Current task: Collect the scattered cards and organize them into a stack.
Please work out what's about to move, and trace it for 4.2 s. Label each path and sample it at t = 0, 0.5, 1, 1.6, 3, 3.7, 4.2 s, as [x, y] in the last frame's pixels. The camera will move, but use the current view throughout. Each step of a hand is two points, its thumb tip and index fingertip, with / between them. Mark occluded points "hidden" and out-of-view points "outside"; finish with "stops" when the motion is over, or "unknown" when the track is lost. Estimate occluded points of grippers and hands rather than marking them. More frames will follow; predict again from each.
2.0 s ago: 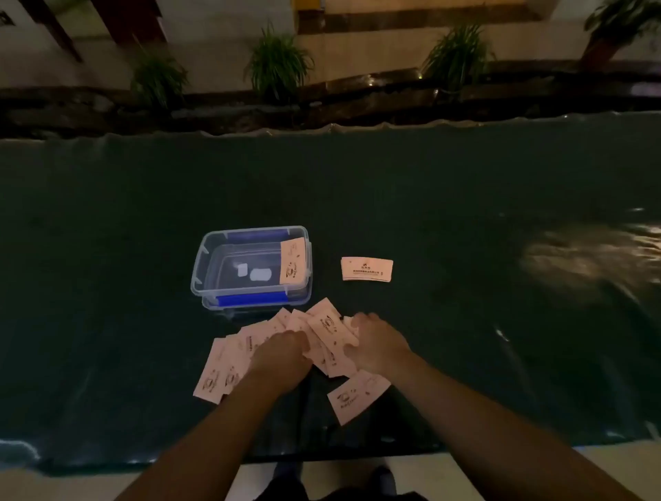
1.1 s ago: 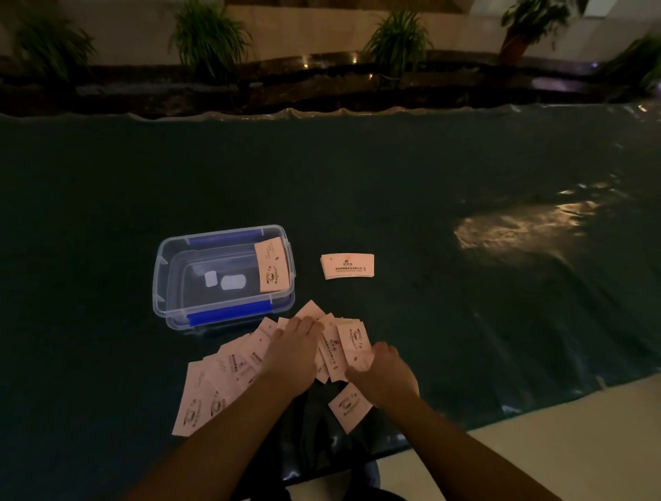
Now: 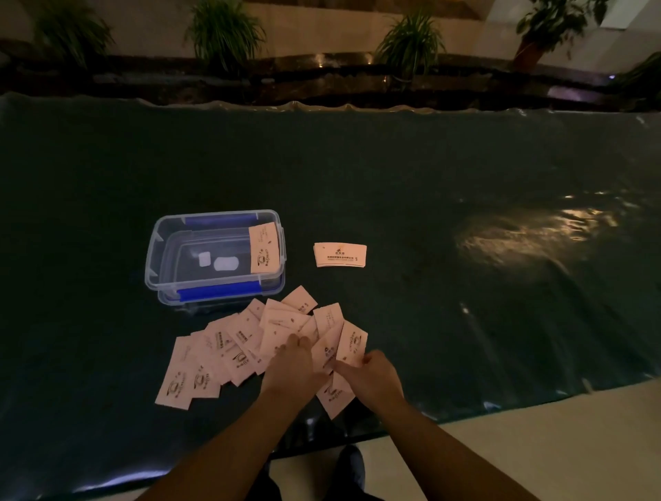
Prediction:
bunch of pink printed cards: [343, 353] [347, 353] [358, 353] [373, 376] [337, 346] [332, 348] [320, 348]
left hand: [326, 369]/[311, 345] [335, 366]/[341, 355] [341, 349]/[340, 334] [357, 384]/[352, 370] [321, 351]/[325, 342] [316, 347]/[325, 339] [288, 351]/[292, 344]
right hand: [334, 363]/[358, 361] [346, 359]/[359, 327] [369, 358]/[364, 350] [385, 385]/[385, 381] [347, 347]/[346, 333] [352, 354]/[334, 324] [336, 346]/[323, 330]

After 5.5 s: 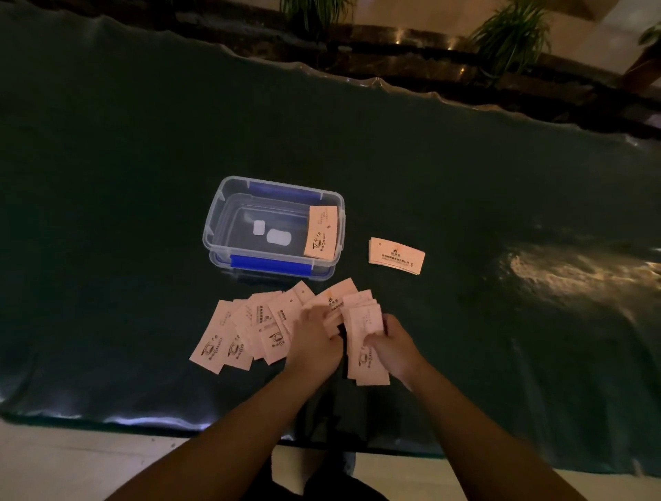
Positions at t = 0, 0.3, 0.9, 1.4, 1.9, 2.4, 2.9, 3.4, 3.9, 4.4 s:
bunch of pink printed cards: [365, 339] [371, 335] [347, 336] [350, 334] [348, 321] [347, 317] [356, 342] [360, 351] [341, 354] [324, 352]
left hand: [338, 330]/[330, 305] [329, 337]/[314, 299] [308, 340]/[291, 310] [315, 344]/[307, 315] [318, 335]/[306, 303] [343, 334]/[337, 312] [291, 344]/[276, 308] [302, 356]/[290, 327] [320, 358]/[317, 335] [278, 348]/[273, 338]
right hand: [367, 341]/[372, 322] [372, 341]/[373, 318] [369, 348]/[341, 312] [363, 349]/[350, 321] [346, 330]/[348, 306] [340, 329]/[358, 302] [351, 340]/[359, 322] [358, 352]/[356, 338] [339, 354]/[338, 336] [319, 358]/[323, 328]

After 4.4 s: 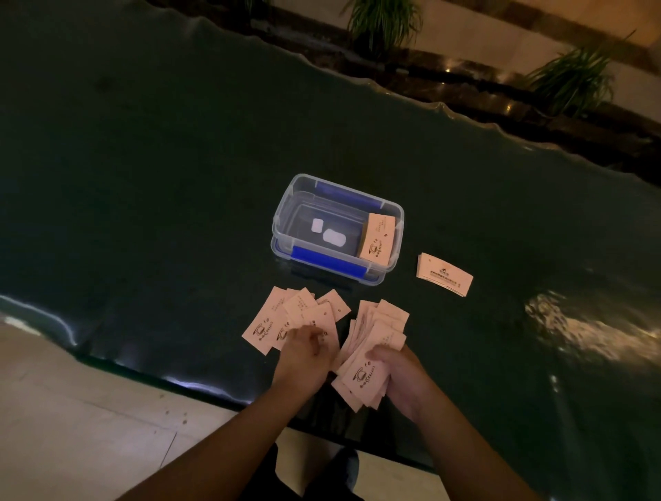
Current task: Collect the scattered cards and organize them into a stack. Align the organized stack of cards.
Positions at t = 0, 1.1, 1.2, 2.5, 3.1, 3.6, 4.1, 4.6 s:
bunch of pink printed cards: [369, 353] [335, 331] [334, 332] [288, 322] [365, 284] [461, 306] [469, 281] [459, 280]
left hand: [327, 340]/[321, 331] [310, 323]/[306, 307] [301, 318]/[289, 300] [290, 300]/[289, 294] [361, 267]/[365, 262] [464, 297]/[446, 282] [471, 275]/[450, 270] [463, 273]/[395, 263]
right hand: [365, 358]/[370, 331] [337, 333]/[340, 316] [337, 331]/[339, 317] [281, 310]/[292, 289] [399, 296]/[373, 288] [484, 318]/[515, 312] [491, 282]/[503, 279] [479, 276]/[499, 274]

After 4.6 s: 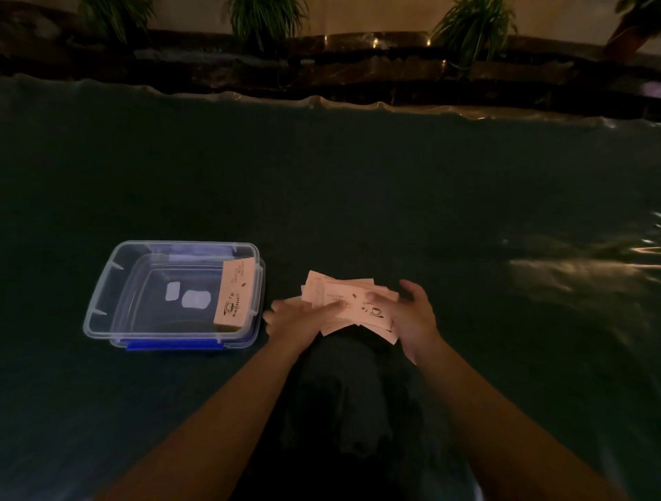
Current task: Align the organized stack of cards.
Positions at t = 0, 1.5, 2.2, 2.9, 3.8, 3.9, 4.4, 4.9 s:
bunch of pink printed cards: [349, 306] [351, 356] [329, 381] [331, 347] [314, 359] [315, 359] [307, 358] [316, 350]
left hand: [345, 301]/[279, 304] [342, 354]/[319, 310] [337, 379]/[309, 346] [335, 389]/[323, 315] [328, 410]/[303, 312] [330, 399]/[311, 320] [327, 397]/[314, 331] [329, 385]/[319, 328]
right hand: [365, 298]/[397, 282] [361, 376]/[362, 353] [325, 413]/[328, 364] [324, 392]/[337, 334] [305, 407]/[329, 321] [308, 398]/[328, 319] [300, 400]/[322, 318] [314, 393]/[318, 328]

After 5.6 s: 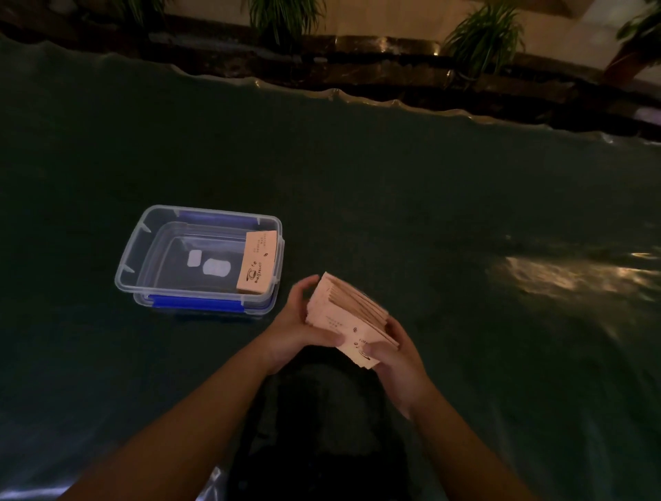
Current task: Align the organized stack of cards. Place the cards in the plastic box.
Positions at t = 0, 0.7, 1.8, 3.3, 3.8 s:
bunch of pink printed cards: [350, 319] [344, 331] [347, 332] [199, 230] [201, 252]
left hand: [341, 349]/[331, 290] [333, 366]/[315, 293] [337, 362]/[320, 303] [189, 233]/[193, 220] [198, 242]/[205, 241]
right hand: [358, 358]/[363, 317] [353, 364]/[380, 298] [354, 364]/[374, 315] [196, 247]/[213, 228] [188, 249]/[209, 252]

